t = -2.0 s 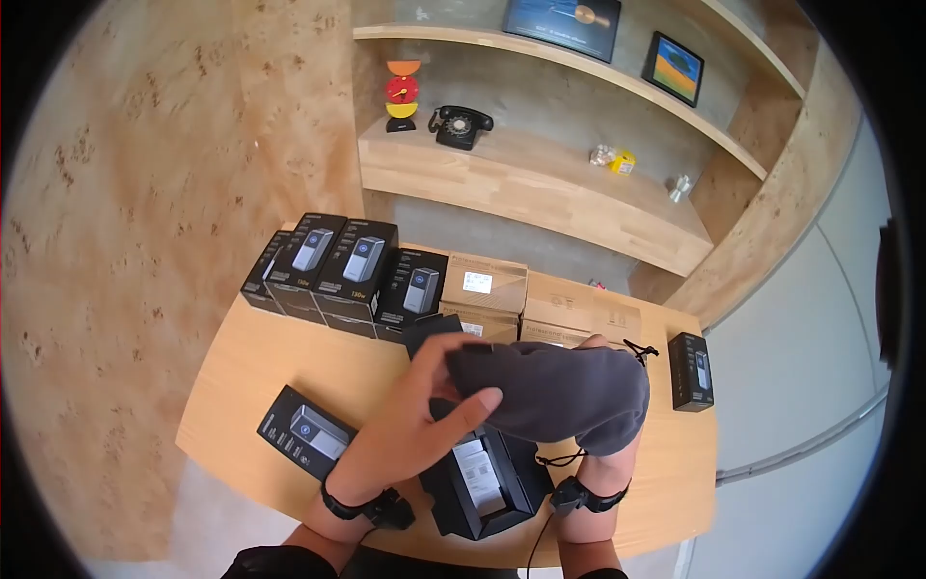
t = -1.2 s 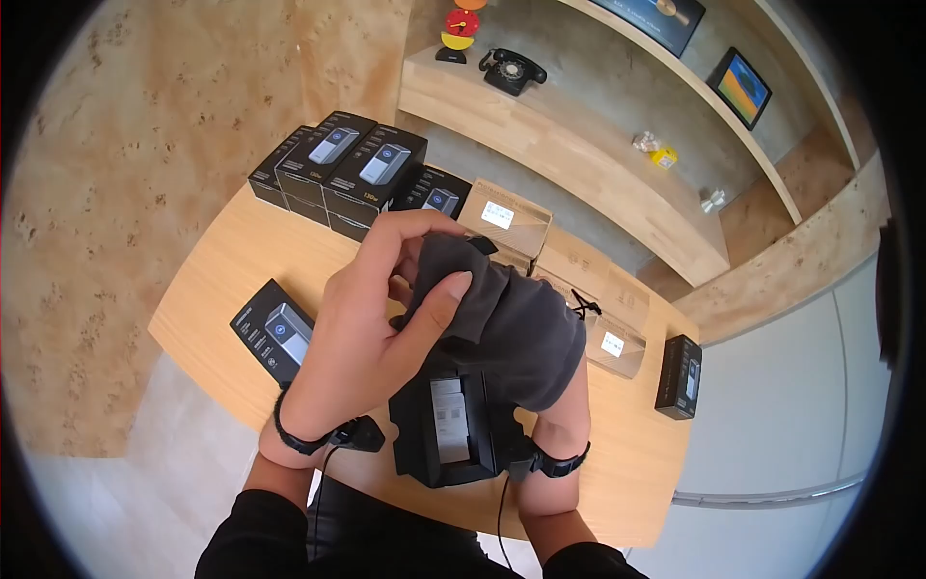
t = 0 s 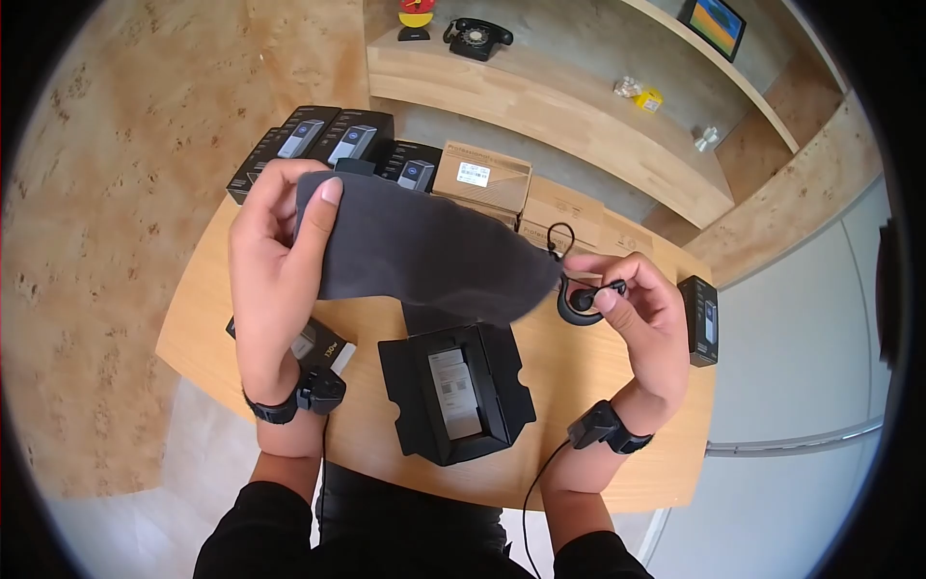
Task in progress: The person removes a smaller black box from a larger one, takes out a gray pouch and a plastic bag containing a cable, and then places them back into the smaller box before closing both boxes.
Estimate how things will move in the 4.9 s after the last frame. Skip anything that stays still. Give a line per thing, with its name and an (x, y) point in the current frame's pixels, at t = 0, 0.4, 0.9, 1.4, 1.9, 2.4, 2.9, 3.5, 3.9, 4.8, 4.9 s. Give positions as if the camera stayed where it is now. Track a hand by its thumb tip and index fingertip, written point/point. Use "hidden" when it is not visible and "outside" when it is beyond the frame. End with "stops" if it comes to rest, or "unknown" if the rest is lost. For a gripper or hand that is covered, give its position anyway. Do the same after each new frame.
gray drawstring pouch: (420, 249) (392, 256) (435, 226) (406, 246) (476, 315) (410, 265) (438, 263) (434, 292) stops
black earpiece with bundled cable: (579, 300) (599, 274) (580, 271) (565, 276) (596, 282) (595, 283) (592, 280) (543, 307) (538, 284) (440, 240) (436, 237)
left hand: (334, 181)/(333, 182) (382, 205)/(384, 202) (386, 212)/(399, 204) (371, 208)/(370, 199) (449, 240)/(467, 234) (368, 198)/(364, 192) (383, 208)/(375, 193) (511, 340)/(519, 258) (475, 298)/(485, 278) (392, 190)/(436, 175) (389, 190)/(433, 170)
right hand: (593, 294)/(602, 288) (627, 250)/(620, 264) (642, 250)/(628, 266) (640, 251)/(629, 268) (660, 254)/(644, 267) (659, 257)/(646, 270) (665, 259)/(652, 272) (598, 284)/(596, 293) (630, 266)/(617, 279) (529, 317)/(536, 303) (515, 326)/(520, 310)

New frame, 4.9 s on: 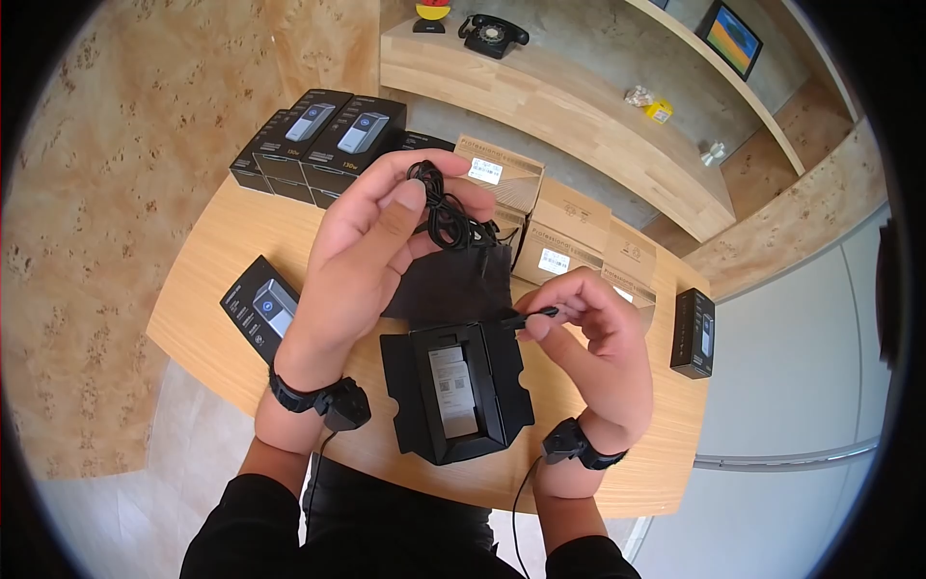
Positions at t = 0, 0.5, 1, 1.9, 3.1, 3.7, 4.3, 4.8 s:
gray drawstring pouch: (449, 285) (449, 285) (449, 285) (449, 285) (449, 285) (449, 285) (474, 278) (482, 264)
black earpiece with bundled cable: (456, 229) (459, 259) (492, 274) (465, 272) (527, 287) (612, 275) (604, 285) (582, 280)
left hand: (413, 175)/(458, 160) (420, 202)/(484, 192) (479, 238)/(506, 228) (513, 280)/(438, 254) (505, 305)/(489, 272) (509, 323)/(525, 291) (534, 341)/(519, 309) (502, 287)/(480, 283)
right hand: (528, 325)/(534, 309) (506, 327)/(512, 304) (535, 307)/(544, 281) (513, 327)/(526, 302) (525, 313)/(543, 266) (611, 290)/(626, 257) (603, 303)/(619, 268) (584, 299)/(597, 267)

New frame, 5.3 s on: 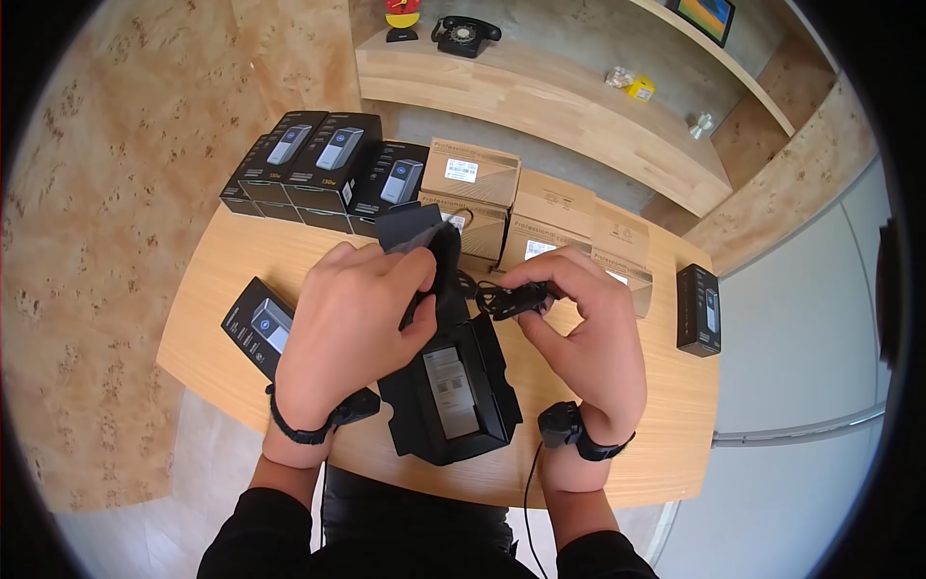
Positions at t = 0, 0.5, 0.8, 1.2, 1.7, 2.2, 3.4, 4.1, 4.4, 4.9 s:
gray drawstring pouch: (438, 275) (466, 313) (470, 328) (456, 313) (450, 312) (442, 302) (604, 308) (600, 314) (597, 320) (603, 309)
black earpiece with bundled cable: (509, 300) (501, 311) (496, 316) hidden hidden hidden hidden hidden hidden hidden
left hand: (424, 298)/(420, 286) (438, 335)/(446, 320) (445, 347)/(451, 335) (436, 332)/(435, 320) (414, 310)/(419, 298) (385, 281)/(393, 256) (445, 392)/(462, 350) (450, 412)/(459, 363) (450, 406)/(459, 361) (478, 370)/(469, 293)
right hand: (528, 316)/(516, 281) (512, 327)/(499, 293) (496, 328)/(489, 284) (474, 333)/(482, 283) (504, 307)/(496, 280) (483, 327)/(481, 272) (639, 260)/(657, 251) (629, 275)/(651, 263) (624, 276)/(647, 261) (611, 276)/(637, 259)

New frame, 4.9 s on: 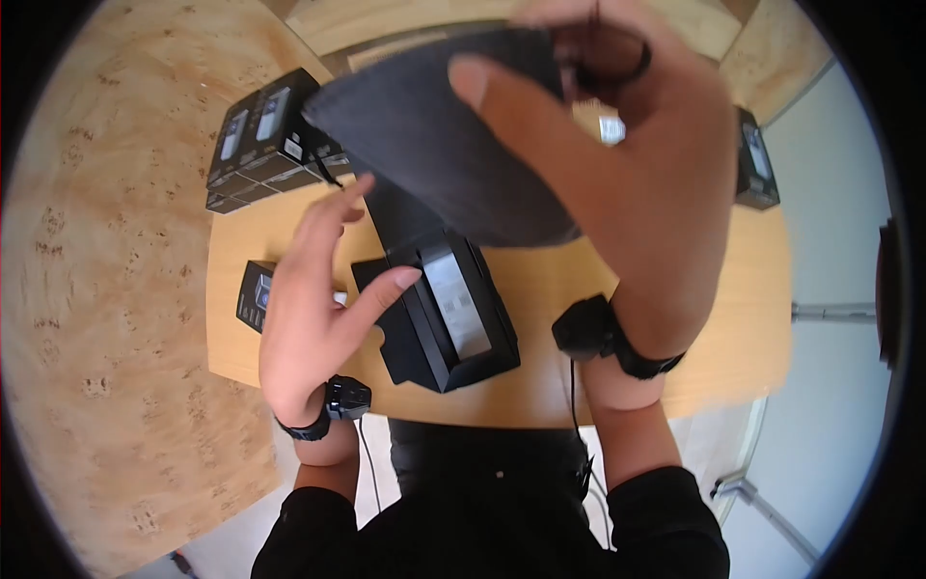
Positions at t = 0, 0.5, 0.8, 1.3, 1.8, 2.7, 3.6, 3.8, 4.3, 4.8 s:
gray drawstring pouch: (449, 138) (392, 146) (325, 152) (318, 126) (363, 142) (383, 165) (335, 131) (345, 138) (410, 295) (429, 317)
left hand: (414, 279)/(372, 194) (355, 163)/(371, 114) (262, 161)/(287, 120) (243, 143)/(266, 103) (282, 160)/(286, 110) (350, 183)/(360, 144) (293, 134)/(302, 116) (294, 139)/(303, 122) (370, 282)/(376, 275) (406, 311)/(394, 294)
right hand: (479, 87)/(512, 45) (436, 80)/(481, 40) (428, 105)/(452, 22) (390, 135)/(393, 112) (437, 88)/(433, 44) (443, 68)/(416, 70) (453, 48)/(406, 70) (401, 123)/(393, 86) (432, 257)/(437, 208) (456, 230)/(468, 176)

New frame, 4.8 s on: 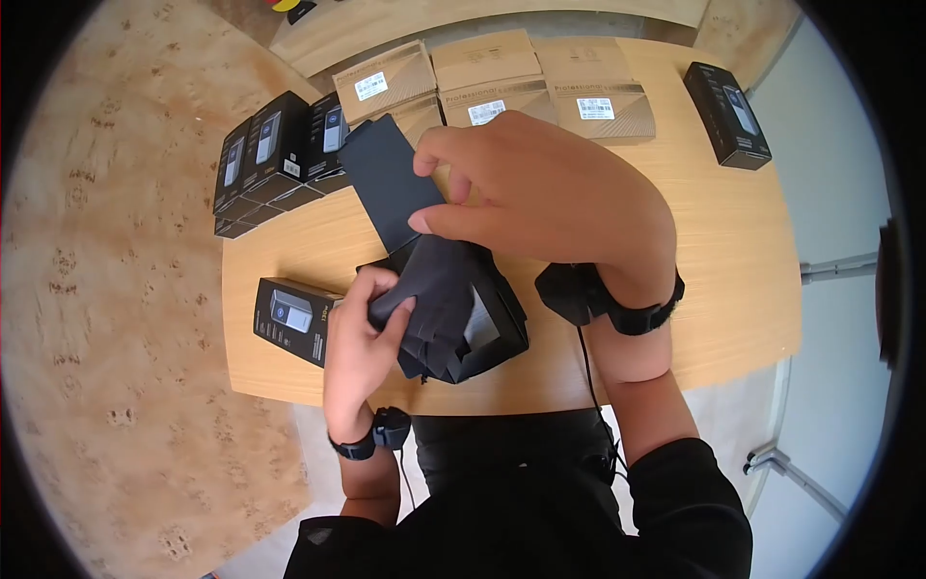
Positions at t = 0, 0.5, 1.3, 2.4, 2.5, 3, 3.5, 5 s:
gray drawstring pouch: (431, 304) (441, 298) (440, 286) (453, 301) (460, 305) (464, 305) (454, 292) (445, 302)
left hand: (409, 301)/(396, 286) (422, 293)/(398, 244) (501, 341)/(473, 311) (451, 325)/(449, 305) (452, 323)/(450, 303) (454, 317)/(454, 272) (455, 322)/(467, 293) (418, 342)/(399, 311)
right hand: (437, 213)/(443, 166) (442, 206)/(450, 161) (435, 213)/(445, 167) (433, 218)/(444, 174) (432, 218)/(440, 174) (431, 219)/(439, 174) (431, 221)/(438, 171) (435, 226)/(446, 218)

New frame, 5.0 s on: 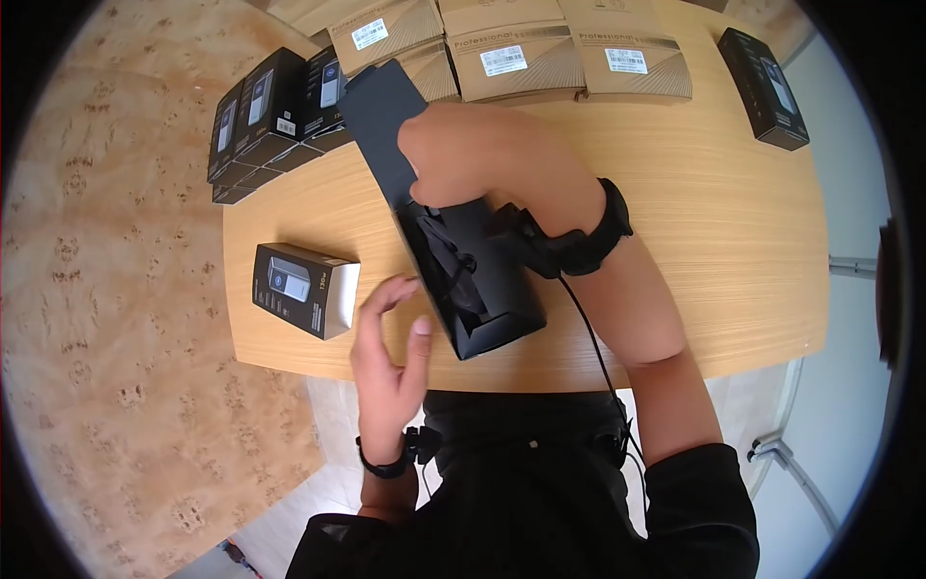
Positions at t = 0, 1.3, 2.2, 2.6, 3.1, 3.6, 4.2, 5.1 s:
black inner box with flaps: (470, 275) (463, 262) (466, 279) (468, 280) (470, 279) (412, 266) (439, 274) (427, 327)
black outer product box: (302, 288) (302, 288) (302, 288) (302, 288) (302, 288) (302, 288) (315, 277) (368, 275)
left hand: (422, 318)/(400, 282) (496, 332)/(480, 281) (496, 344)/(463, 297) (493, 356)/(453, 314) (490, 348)/(496, 321) (535, 352)/(520, 324) (246, 290)/(225, 288) (295, 288)/(294, 282)
right hand: (442, 184)/(455, 174) (410, 135)/(425, 125) (415, 211)/(424, 181) (421, 192)/(423, 171) (422, 184)/(422, 164) (420, 295)/(401, 251) (453, 321)/(409, 272) (453, 368)/(401, 354)

